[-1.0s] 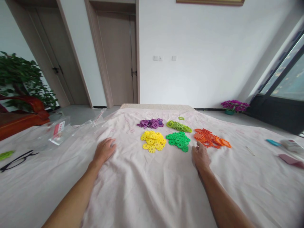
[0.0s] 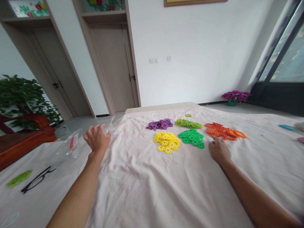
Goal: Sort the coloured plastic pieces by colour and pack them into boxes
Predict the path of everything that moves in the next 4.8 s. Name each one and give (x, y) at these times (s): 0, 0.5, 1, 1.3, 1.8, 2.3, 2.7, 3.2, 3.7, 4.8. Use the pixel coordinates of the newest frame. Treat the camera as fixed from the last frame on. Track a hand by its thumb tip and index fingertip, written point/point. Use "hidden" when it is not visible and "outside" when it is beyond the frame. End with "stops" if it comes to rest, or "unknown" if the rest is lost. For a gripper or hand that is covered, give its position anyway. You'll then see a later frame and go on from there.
clear plastic box with hinged lid: (104, 130) (103, 127) (114, 122) (144, 139) (146, 149) (145, 154) (144, 152) (144, 156) (143, 151) (145, 151)
left hand: (108, 131)/(104, 126) (107, 130)/(106, 129) (119, 128)/(117, 126) (145, 145)/(146, 141) (142, 138)/(140, 133) (136, 140)/(135, 134) (136, 141)/(137, 136) (135, 144)/(136, 139) (132, 139)/(132, 136) (137, 137)/(139, 135)

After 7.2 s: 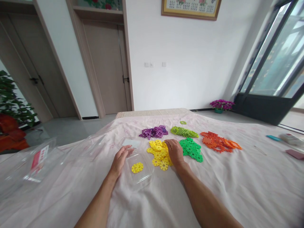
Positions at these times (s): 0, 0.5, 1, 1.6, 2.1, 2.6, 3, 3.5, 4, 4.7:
yellow snowflake disc: hidden hidden (165, 150) (152, 146) hidden hidden hidden hidden hidden hidden
yellow snowflake disc: hidden hidden hidden hidden (168, 149) (168, 151) (161, 145) hidden hidden hidden
yellow snowflake disc: hidden hidden hidden hidden hidden hidden hidden hidden (170, 157) (154, 146)
right hand: (166, 142)/(164, 143) (155, 142)/(152, 143) (163, 153)/(165, 150) (153, 150)/(154, 149) (170, 152)/(172, 149) (170, 155)/(171, 151) (161, 149)/(164, 148) (168, 154)/(167, 152) (173, 166)/(170, 158) (155, 151)/(155, 147)

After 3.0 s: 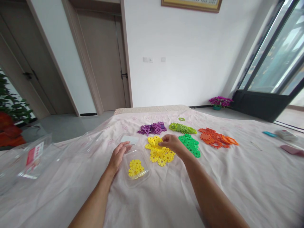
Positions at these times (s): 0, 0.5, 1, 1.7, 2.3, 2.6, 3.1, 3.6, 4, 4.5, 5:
yellow snowflake disc: hidden hidden (168, 153) (152, 142) hidden hidden hidden hidden hidden hidden hidden
right hand: (159, 145)/(162, 144) (166, 150)/(165, 148) (171, 162)/(168, 153) (153, 147)/(153, 143) (162, 163)/(163, 152) (160, 158)/(163, 149) (156, 152)/(161, 151) (160, 148)/(164, 151) (152, 145)/(152, 145) (152, 148)/(154, 144) (157, 143)/(158, 144)

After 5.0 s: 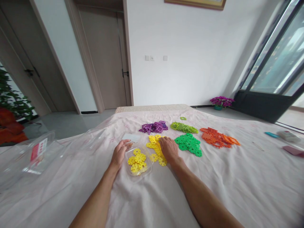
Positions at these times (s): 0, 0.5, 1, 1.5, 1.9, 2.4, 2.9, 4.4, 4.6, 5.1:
yellow snowflake disc: hidden hidden hidden hidden hidden (159, 149) (159, 140) hidden hidden hidden
right hand: (160, 141)/(160, 142) (152, 141)/(149, 140) (154, 160)/(153, 154) (159, 152)/(162, 146) (158, 154)/(162, 149) (159, 153)/(160, 148) (162, 143)/(162, 144) (164, 165)/(161, 156) (163, 162)/(162, 156) (151, 145)/(151, 143)

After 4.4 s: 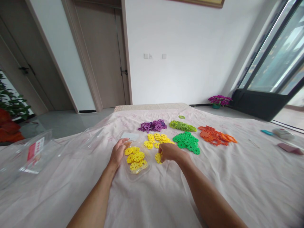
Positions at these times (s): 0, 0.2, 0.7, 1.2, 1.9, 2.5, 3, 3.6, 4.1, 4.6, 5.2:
yellow snowflake disc: hidden hidden hidden (162, 155) (162, 155) (163, 159) (155, 146) hidden hidden hidden hidden
yellow snowflake disc: hidden hidden hidden hidden hidden hidden hidden (167, 146) (167, 146) (168, 144) (165, 137)
right hand: (163, 163)/(160, 154) (162, 160)/(161, 155) (150, 143)/(150, 141) (160, 149)/(157, 144) (160, 143)/(163, 148) (162, 159)/(161, 153) (154, 145)/(157, 144) (170, 140)/(170, 138) (167, 148)/(170, 144) (168, 147)/(170, 144) (161, 139)/(162, 137)

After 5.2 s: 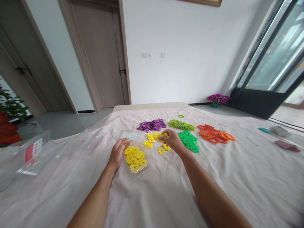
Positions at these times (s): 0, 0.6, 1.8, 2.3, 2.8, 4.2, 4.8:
yellow snowflake disc: (161, 151) hidden (161, 150) (157, 141) hidden hidden hidden
right hand: (160, 138)/(162, 137) (145, 151)/(143, 139) (163, 150)/(162, 145) (156, 146)/(156, 142) (157, 138)/(156, 136) (151, 131)/(147, 128) (153, 140)/(150, 135)

